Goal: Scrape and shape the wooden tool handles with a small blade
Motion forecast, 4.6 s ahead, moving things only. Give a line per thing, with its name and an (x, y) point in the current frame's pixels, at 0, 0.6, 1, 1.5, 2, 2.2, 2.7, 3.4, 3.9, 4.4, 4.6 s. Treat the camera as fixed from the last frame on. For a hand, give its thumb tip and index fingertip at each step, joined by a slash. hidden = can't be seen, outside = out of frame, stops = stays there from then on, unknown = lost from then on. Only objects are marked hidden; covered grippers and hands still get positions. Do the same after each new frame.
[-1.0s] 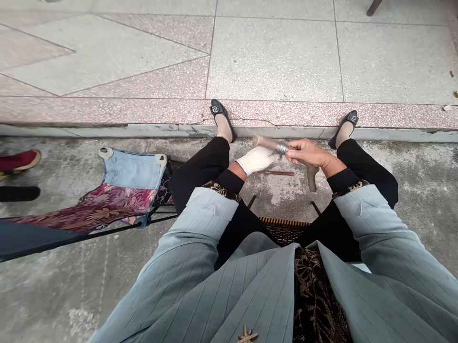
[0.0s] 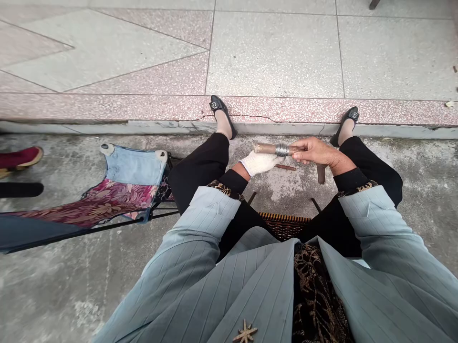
bent wooden handle with wire wrapping: (292, 151) (295, 159) (298, 144) (301, 138) (299, 148) (306, 129) (299, 144) (295, 152) (300, 149) (295, 146) (300, 132)
small thin reddish-brown stick: (283, 167) (283, 164) (282, 162) hidden hidden hidden hidden hidden (271, 173) stops
right hand: (290, 159)/(286, 156) (294, 164)/(295, 164) (298, 151)/(289, 150) (298, 142)/(297, 141) (299, 155)/(288, 151) (300, 130)/(302, 133) (300, 149)/(300, 144) (295, 160)/(287, 156) (302, 153)/(302, 151) (294, 155)/(283, 147) (293, 135)/(291, 131)

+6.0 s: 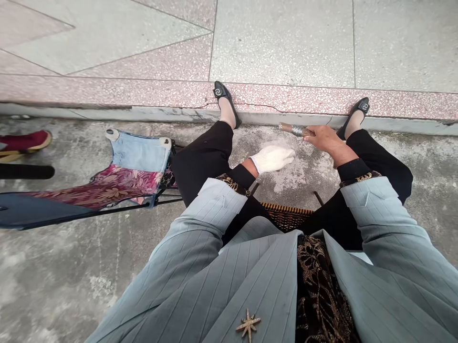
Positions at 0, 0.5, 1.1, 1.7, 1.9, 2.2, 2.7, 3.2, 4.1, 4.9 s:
bent wooden handle with wire wrapping: (305, 132) (300, 161) (304, 129) (299, 148) (313, 119) (309, 126) (303, 139) (309, 124) (310, 133) (301, 173)
small thin reddish-brown stick: hidden (271, 166) (271, 165) (272, 164) (275, 165) (276, 164) (277, 163) (282, 164) hidden hidden
left hand: (292, 158)/(289, 158) (285, 145)/(285, 146) unknown
right hand: (304, 138)/(304, 135) (304, 167)/(297, 165) (303, 137)/(296, 132) (302, 157)/(290, 150) (307, 128)/(302, 124) (306, 131)/(305, 129) (304, 149)/(291, 143) (304, 127)/(303, 125) (306, 138)/(304, 136) (306, 177)/(298, 176)

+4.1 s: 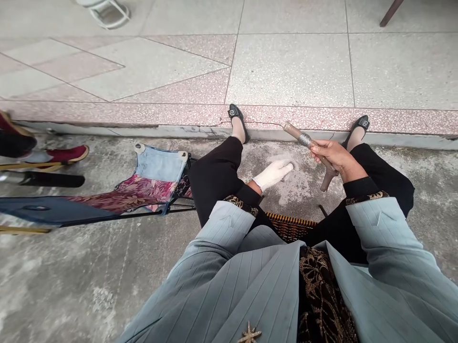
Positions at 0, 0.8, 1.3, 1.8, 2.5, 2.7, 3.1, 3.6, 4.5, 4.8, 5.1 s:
bent wooden handle with wire wrapping: (312, 146) (305, 183) (309, 147) (306, 175) (304, 155) (307, 146) (307, 144) (310, 140) (308, 178) (306, 148) (304, 157)
small thin reddish-brown stick: hidden hidden (291, 190) (284, 175) (274, 181) (282, 172) (284, 169) (278, 188) (279, 184) (277, 183) (289, 181)
left hand: (295, 166)/(297, 172) (291, 174)/(291, 175) (299, 174)/(297, 180) (290, 166)/(286, 173) (292, 164)/(292, 167) (289, 158)/(291, 164) (289, 157)/(289, 163) (292, 166)/(292, 171) (287, 170)/(287, 172) (291, 163)/(291, 169) (292, 173)/(290, 176)
right hand: (308, 150)/(306, 148) (310, 188)/(302, 187) (305, 152)/(302, 145) (309, 181)/(300, 177) (305, 162)/(295, 154) (307, 150)/(300, 146) (306, 148)/(300, 144) (310, 144)/(306, 141) (309, 181)/(307, 179) (305, 154)/(297, 151) (304, 163)/(302, 158)

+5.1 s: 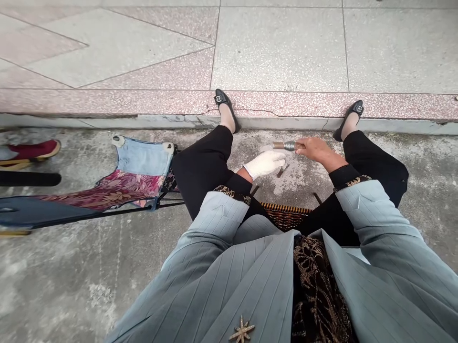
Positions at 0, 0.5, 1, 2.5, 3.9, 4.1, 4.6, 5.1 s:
bent wooden handle with wire wrapping: (297, 146) (304, 142) (307, 136) (297, 167) (298, 171) (301, 133) (302, 143) (296, 167)
small thin reddish-brown stick: (282, 171) (276, 174) (276, 175) hidden (273, 172) (273, 170) (271, 177) (276, 163)
left hand: (286, 162)/(284, 166) (285, 148)/(285, 156) (284, 150)/(286, 153) (287, 167)/(288, 167) (283, 160)/(282, 162) (281, 151)/(281, 156) (277, 158)/(277, 161) (275, 149)/(276, 152)
right hand: (297, 151)/(296, 147) (304, 149)/(295, 145) (307, 140)/(301, 139) (303, 173)/(293, 172) (302, 175)/(292, 172) (297, 143)/(293, 139) (304, 148)/(300, 142) (300, 173)/(289, 170)

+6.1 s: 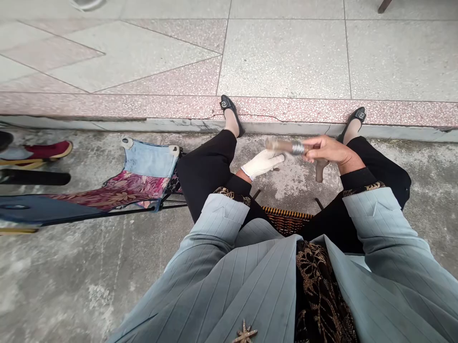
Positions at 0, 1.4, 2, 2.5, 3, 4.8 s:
bent wooden handle with wire wrapping: (303, 149) (307, 136) (301, 142) (302, 155) (305, 135) (297, 143)
right hand: (303, 159)/(292, 152) (302, 142)/(300, 138) (301, 152)/(298, 151) (303, 161)/(303, 160) (300, 139)/(299, 139) (297, 148)/(296, 149)

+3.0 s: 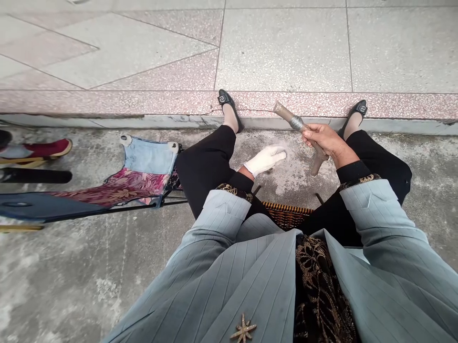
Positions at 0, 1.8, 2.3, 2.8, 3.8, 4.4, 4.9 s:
bent wooden handle with wire wrapping: (304, 130) (296, 137) (300, 162) (300, 135) (301, 140) (302, 149) (300, 158)
right hand: (299, 133)/(298, 133) (296, 143)/(295, 144) (304, 166)/(302, 168) (296, 143)/(292, 141) (300, 148)/(292, 140) (303, 153)/(304, 151) (302, 166)/(292, 163)

